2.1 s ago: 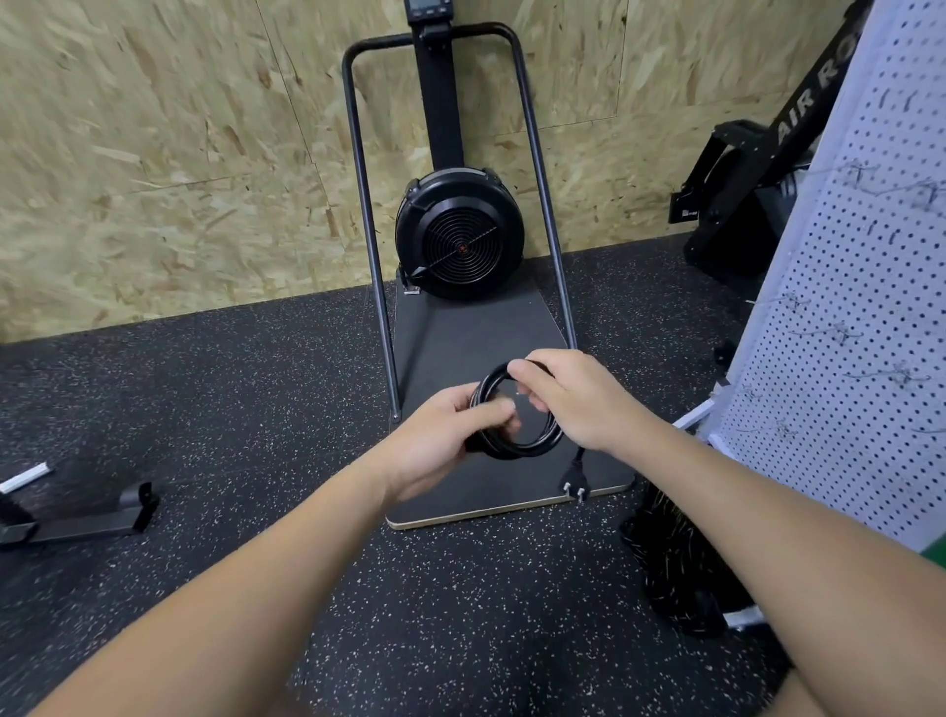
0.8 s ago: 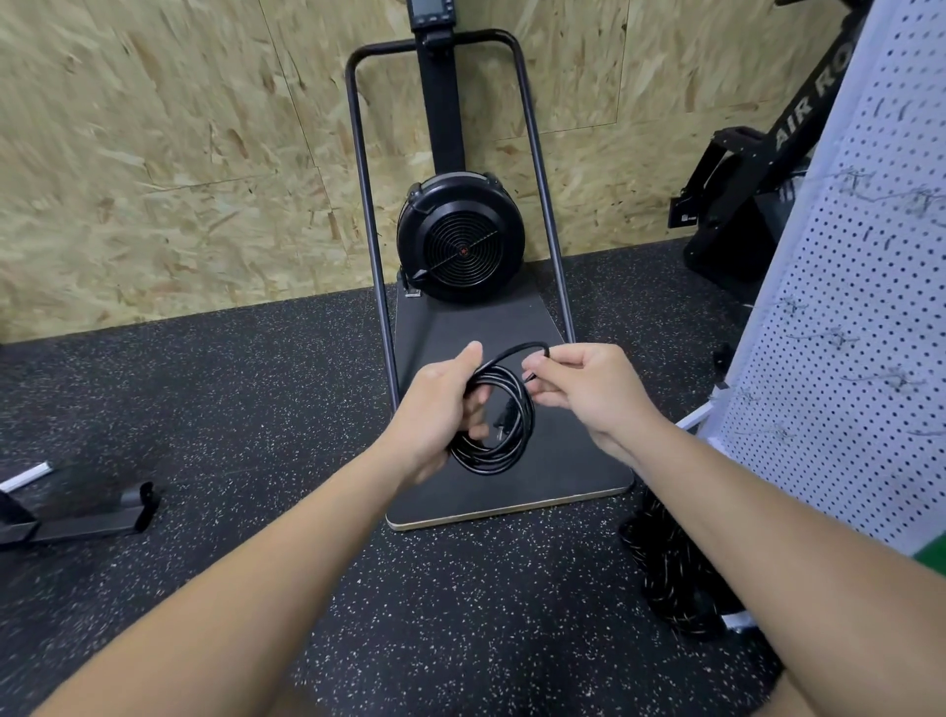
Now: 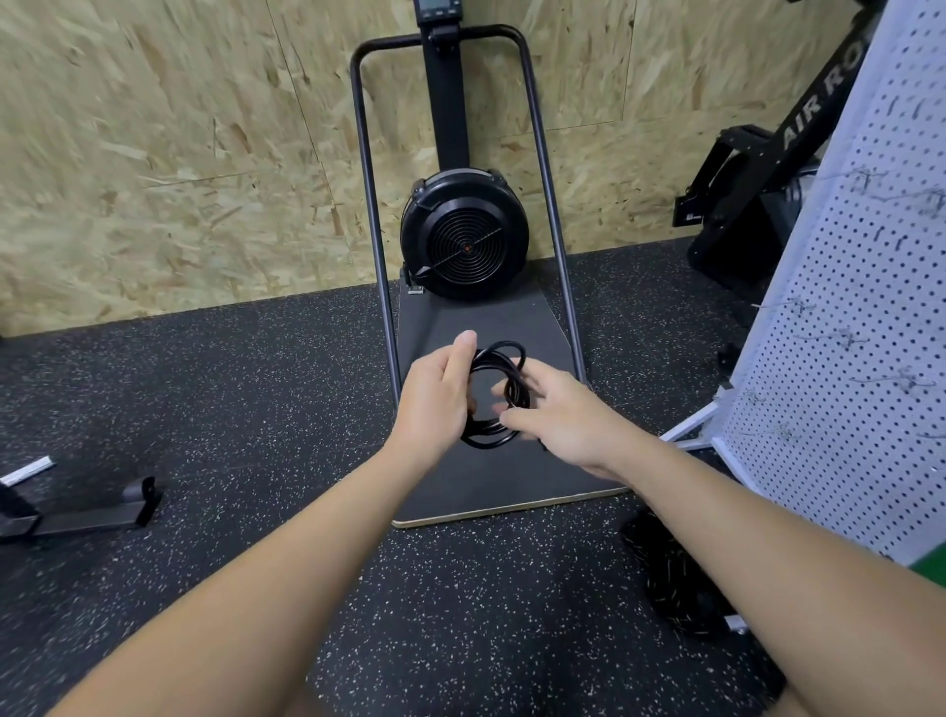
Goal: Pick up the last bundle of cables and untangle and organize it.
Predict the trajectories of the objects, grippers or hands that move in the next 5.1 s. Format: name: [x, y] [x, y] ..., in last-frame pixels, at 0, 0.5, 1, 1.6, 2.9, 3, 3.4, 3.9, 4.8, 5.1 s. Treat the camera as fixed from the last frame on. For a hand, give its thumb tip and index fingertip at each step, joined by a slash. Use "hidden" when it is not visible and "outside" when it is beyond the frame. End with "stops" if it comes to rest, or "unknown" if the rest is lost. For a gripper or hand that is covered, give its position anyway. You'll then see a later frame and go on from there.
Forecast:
small coiled black power cord: [492, 396] [434, 379] [450, 376] [474, 380] [504, 380] [504, 382] [522, 375] [517, 378] [521, 377] [505, 368]
left hand: [467, 332]/[451, 387] [403, 322]/[412, 370] [416, 316]/[421, 351] [423, 317]/[443, 372] [482, 327]/[479, 366] [492, 333]/[484, 367] [512, 377]/[497, 388] [505, 366]/[507, 377] [512, 353]/[513, 376] [486, 335]/[496, 371]
right hand: [504, 415]/[496, 380] [481, 399]/[492, 423] [526, 368]/[526, 369] [514, 372]/[487, 371] [497, 374]/[503, 395] [501, 376]/[499, 390] [532, 370]/[530, 378] [531, 375]/[531, 380] [533, 386]/[531, 392] [514, 382]/[519, 374]

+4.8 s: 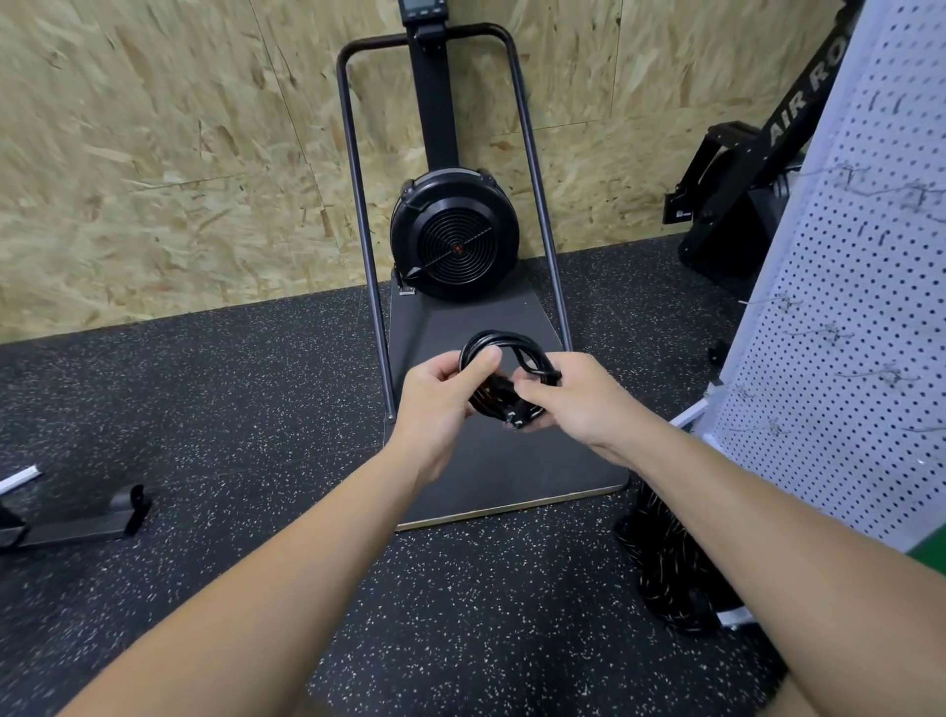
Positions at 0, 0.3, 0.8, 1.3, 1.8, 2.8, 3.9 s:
small coiled black power cord: [507, 378] [491, 369] [495, 382] [529, 384] [569, 392] [530, 404] [679, 379]
left hand: [497, 354]/[499, 378] [471, 337]/[482, 373] [488, 389]/[484, 382] [517, 388]/[525, 365] [562, 383]/[576, 353] [531, 353]/[531, 364] [654, 362]/[653, 369]
right hand: [519, 387]/[518, 393] [500, 383]/[505, 376] [518, 373]/[512, 374] [559, 369]/[545, 390] [584, 425]/[579, 392] [566, 448]/[550, 374] [739, 381]/[717, 373]

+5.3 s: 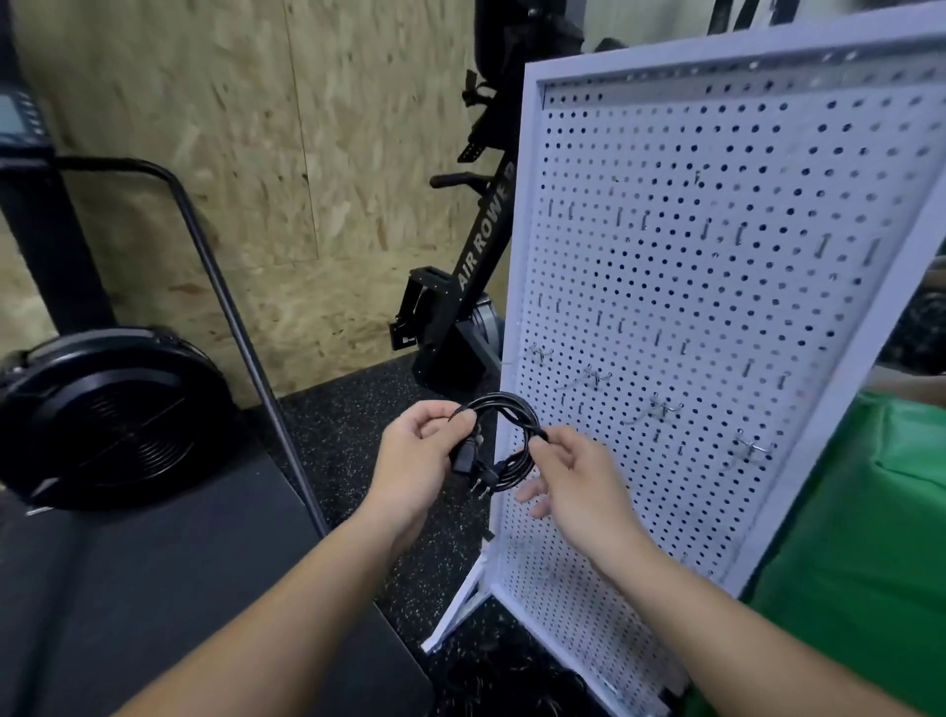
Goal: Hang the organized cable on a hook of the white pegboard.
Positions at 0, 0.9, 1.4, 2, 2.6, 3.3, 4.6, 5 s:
small coiled black power cord: [497, 441] [509, 379] stops
thick round black cable coil: hidden hidden hidden hidden [534, 690] [548, 517] [572, 401] [569, 399]
left hand: [468, 416]/[466, 419] [482, 362]/[488, 363] [484, 375]/[492, 382] [520, 661]/[511, 681] [527, 688]/[511, 704] [515, 501]/[525, 490] [539, 396]/[549, 418] [538, 407]/[553, 433]
right hand: [536, 439]/[530, 423] [521, 405]/[532, 372] [525, 416]/[550, 389] [539, 630]/[528, 611] [552, 695]/[552, 684] [579, 521]/[572, 513] [599, 424]/[582, 433] [599, 433]/[596, 421]

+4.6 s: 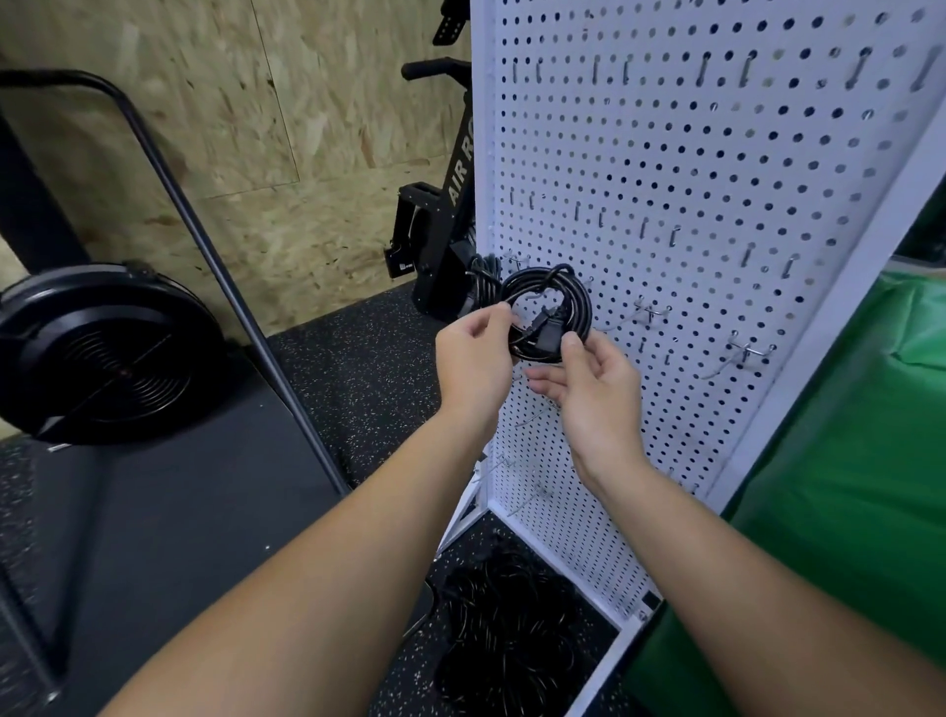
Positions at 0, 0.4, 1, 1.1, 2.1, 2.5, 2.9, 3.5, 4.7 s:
long knotted black cable bundle: hidden hidden hidden hidden [510, 563] [484, 494] [463, 431] [481, 417] [483, 420]
left hand: [506, 309]/[520, 334] [509, 323]/[528, 351] [511, 551]/[516, 567] [512, 571]/[517, 586] [531, 585]/[523, 577] [482, 508]/[481, 494] [461, 431]/[468, 424] [481, 422]/[484, 419] [516, 685]/[489, 628]
right hand: [573, 337]/[556, 348] [574, 347]/[575, 335] [549, 513]/[533, 506] [535, 548]/[523, 548] [527, 567]/[548, 557] [483, 509]/[488, 504] [475, 430]/[463, 424] [484, 446]/[479, 419] [507, 659]/[532, 624]

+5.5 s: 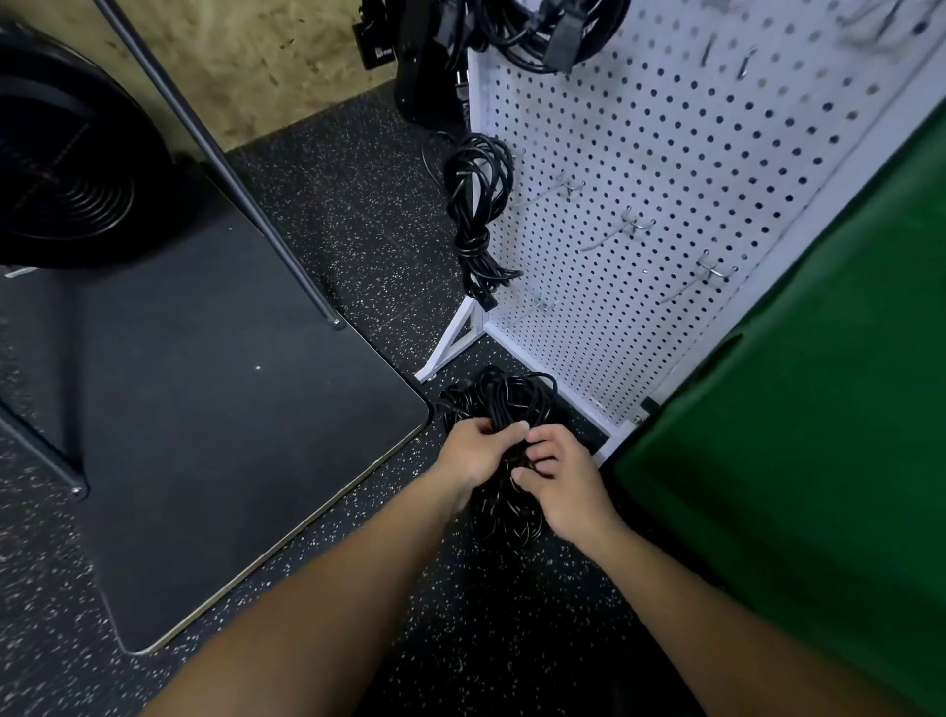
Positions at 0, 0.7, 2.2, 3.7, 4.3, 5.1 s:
slim black cable bundle: [495, 414] [438, 398] [432, 320] [460, 290] [463, 297] [478, 278]
left hand: [527, 426]/[520, 443] [453, 364]/[475, 382] [444, 323]/[452, 321] [479, 295]/[484, 293] [472, 308]/[462, 309] [486, 471]/[487, 442]
right hand: [512, 475]/[524, 440] [489, 424]/[493, 373] [478, 302]/[486, 302] [467, 293]/[496, 288] [498, 301]/[503, 294] [489, 454]/[504, 449]

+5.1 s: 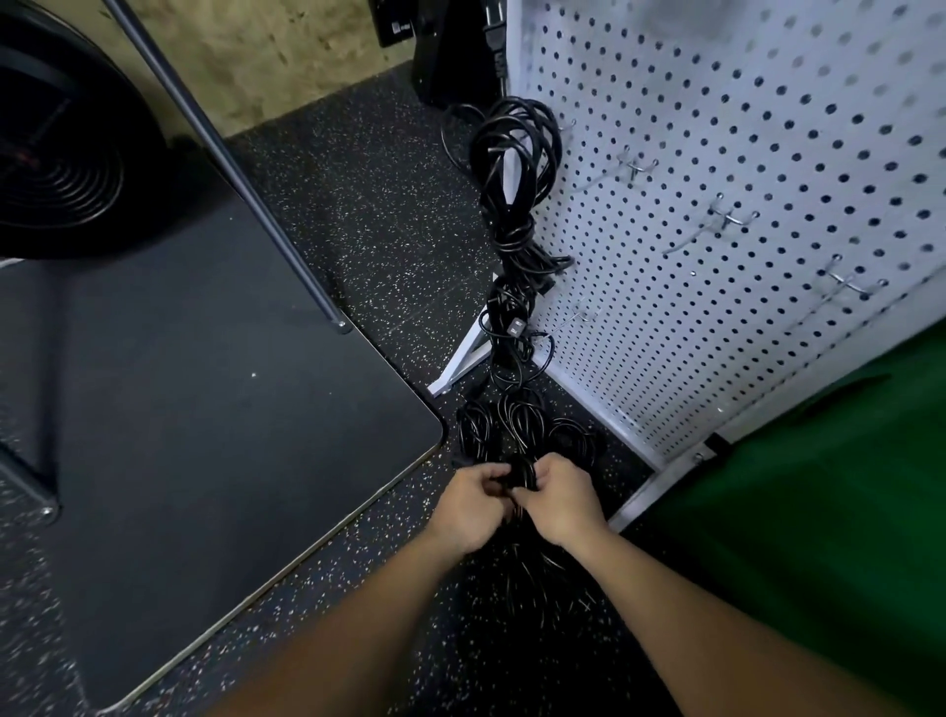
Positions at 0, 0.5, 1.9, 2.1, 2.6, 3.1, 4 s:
looped black cable bundle: [523, 470] [566, 552] [549, 350] [546, 343] [566, 338] [572, 362] [572, 362]
left hand: [510, 511]/[511, 473] [523, 484]/[521, 438] [517, 324]/[508, 336] [528, 331]/[519, 345] [536, 325]/[536, 349] [541, 406]/[518, 379] [492, 506]/[462, 453]
right hand: [514, 490]/[532, 484] [567, 475]/[554, 475] [555, 340]/[555, 335] [542, 368]/[550, 323] [573, 357]/[588, 343] [574, 431]/[604, 429] [543, 504]/[552, 522]

